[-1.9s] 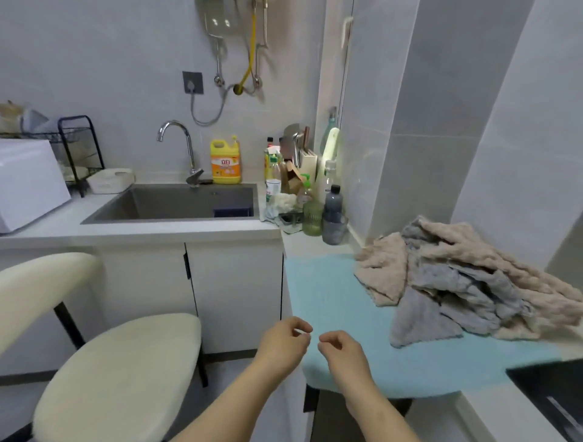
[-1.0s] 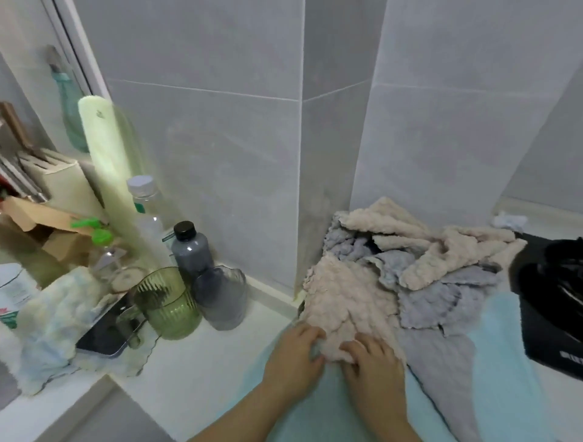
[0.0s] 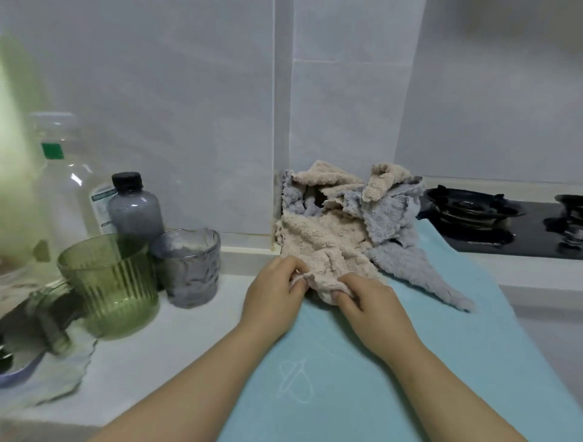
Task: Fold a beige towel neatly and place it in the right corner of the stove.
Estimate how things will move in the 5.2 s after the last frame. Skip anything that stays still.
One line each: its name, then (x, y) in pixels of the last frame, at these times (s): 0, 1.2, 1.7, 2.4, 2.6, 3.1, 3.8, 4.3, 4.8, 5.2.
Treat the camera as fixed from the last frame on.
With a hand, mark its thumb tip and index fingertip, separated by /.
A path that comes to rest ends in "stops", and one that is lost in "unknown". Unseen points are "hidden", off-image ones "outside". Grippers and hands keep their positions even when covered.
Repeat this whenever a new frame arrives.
beige towel: (328, 257) (348, 268) (339, 281) (323, 310) (321, 313) (332, 304) (324, 299) (316, 291) (339, 300) (365, 319)
left hand: (304, 273)/(308, 267) (353, 351)/(337, 235) (301, 241)/(316, 229) (293, 252)/(292, 247) (315, 273)/(293, 268) (298, 263)/(306, 220) (333, 267)/(331, 242) (312, 268)/(312, 257) (331, 280)/(325, 304) (324, 358)/(325, 308)
right hand: (331, 289)/(336, 301) (357, 268)/(355, 269) (413, 238)/(358, 236) (360, 302)/(368, 257) (375, 290)/(371, 260) (389, 272)/(387, 268) (387, 279)/(401, 286) (370, 273)/(362, 273) (377, 259)/(402, 230) (428, 300)/(437, 265)

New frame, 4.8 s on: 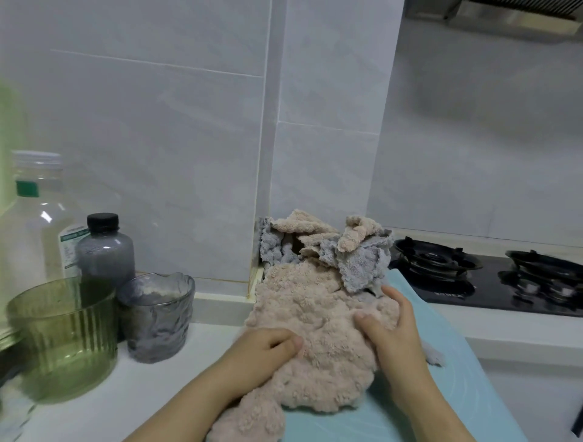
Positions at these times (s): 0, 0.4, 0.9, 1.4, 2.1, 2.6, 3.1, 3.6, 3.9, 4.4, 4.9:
beige towel: (314, 355) (343, 380) outside (318, 385) (339, 366) (350, 397) (355, 418) (359, 405) outside (365, 421) (349, 396)
left hand: (307, 334)/(300, 360) (301, 421)/(302, 364) (297, 422)/outside (257, 310)/(247, 318) (282, 333)/(289, 306) (306, 401)/(305, 409) outside (261, 429)/(266, 423) outside (256, 339)/(263, 343) (265, 329)/(269, 323)
right hand: (351, 311)/(373, 284) (400, 355)/(406, 318) outside/(426, 426) (387, 328)/(383, 330) (393, 324)/(400, 290) (400, 407)/(375, 402) outside outside outside (485, 396)/(483, 404) (439, 366)/(436, 368)

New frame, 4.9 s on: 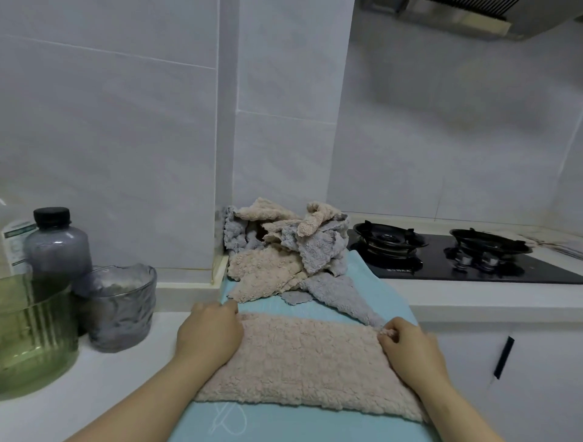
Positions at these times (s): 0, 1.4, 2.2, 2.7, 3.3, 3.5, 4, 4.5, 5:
beige towel: (308, 363) (308, 330) (319, 328) (275, 321) (271, 324) (271, 325) (270, 319) (266, 323) (270, 330)
left hand: (230, 312)/(234, 306) (237, 290)/(249, 274) (308, 334)/(306, 308) (238, 268)/(244, 268) (237, 296)/(247, 294) (261, 299)/(237, 307) (248, 283)/(247, 288) (237, 305)/(248, 293) (261, 313)/(263, 291)
right hand: (383, 330)/(381, 331) (371, 295)/(368, 284) (368, 304)/(381, 320) (283, 256)/(280, 272) (303, 283)/(296, 289) (288, 293)/(283, 302) (289, 294)/(283, 303) (285, 291)/(282, 296) (270, 311)/(274, 290)

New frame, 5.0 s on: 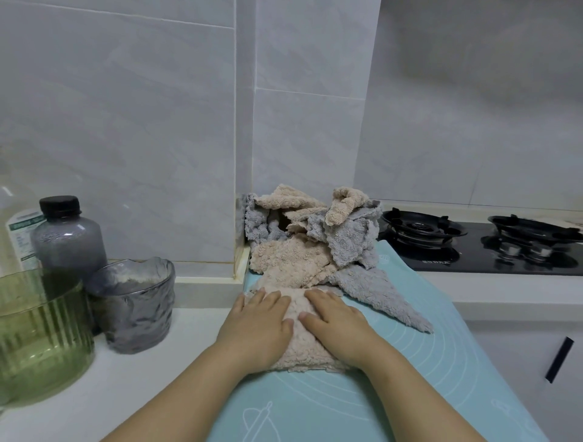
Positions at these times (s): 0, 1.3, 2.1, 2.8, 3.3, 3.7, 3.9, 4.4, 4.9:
beige towel: (299, 330) (294, 320) (520, 291) outside outside outside outside outside outside
left hand: (289, 311)/(289, 286) (279, 361)/(267, 339) (479, 287)/(478, 268) outside outside outside outside outside outside
right hand: (299, 310)/(301, 286) (307, 332)/(321, 301) (530, 303)/(505, 307) outside outside outside outside outside outside

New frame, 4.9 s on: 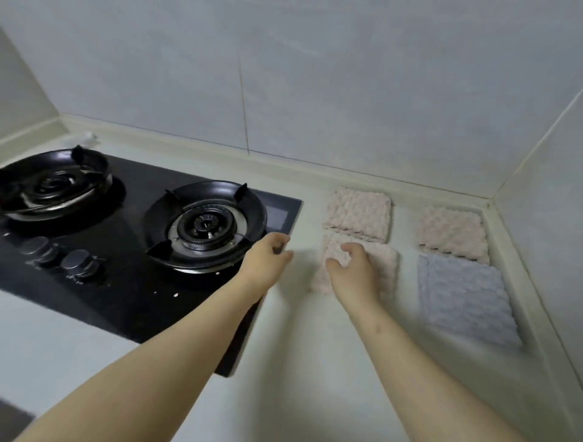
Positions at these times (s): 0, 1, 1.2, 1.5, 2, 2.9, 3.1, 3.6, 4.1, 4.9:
left hand: (290, 249)/(288, 235) outside outside outside outside outside outside outside outside outside
right hand: (328, 259)/(338, 245) outside outside outside outside outside outside outside outside outside

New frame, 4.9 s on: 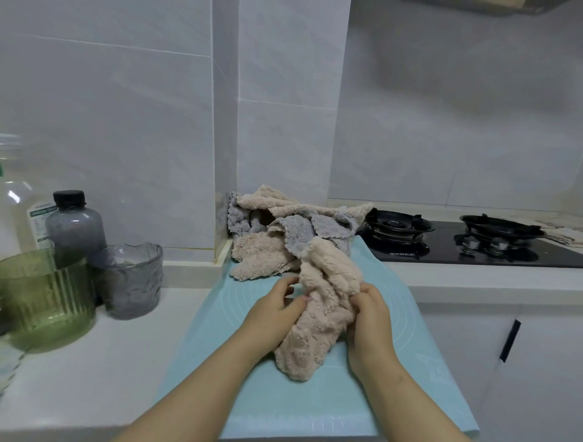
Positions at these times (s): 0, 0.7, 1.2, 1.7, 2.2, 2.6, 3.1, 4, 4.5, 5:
beige towel: (319, 305) (293, 330) (299, 315) (291, 328) (292, 324) (292, 323) (285, 332) (280, 313) stops
left hand: (309, 290)/(310, 276) (290, 280)/(296, 269) (293, 290)/(289, 268) (269, 301)/(248, 275) (245, 285)/(255, 267) (262, 300)/(262, 282) (259, 279)/(254, 263) (235, 260)/(251, 261) (236, 271)/(250, 238) (247, 264)/(255, 245)
right hand: (347, 298)/(344, 291) (323, 291)/(323, 287) (344, 297)/(344, 287) (339, 302)/(371, 264) (345, 302)/(350, 282) (334, 295)/(354, 267) (314, 276)/(317, 278) (324, 265)/(333, 259) (352, 268)/(346, 251) (341, 252)/(341, 241)

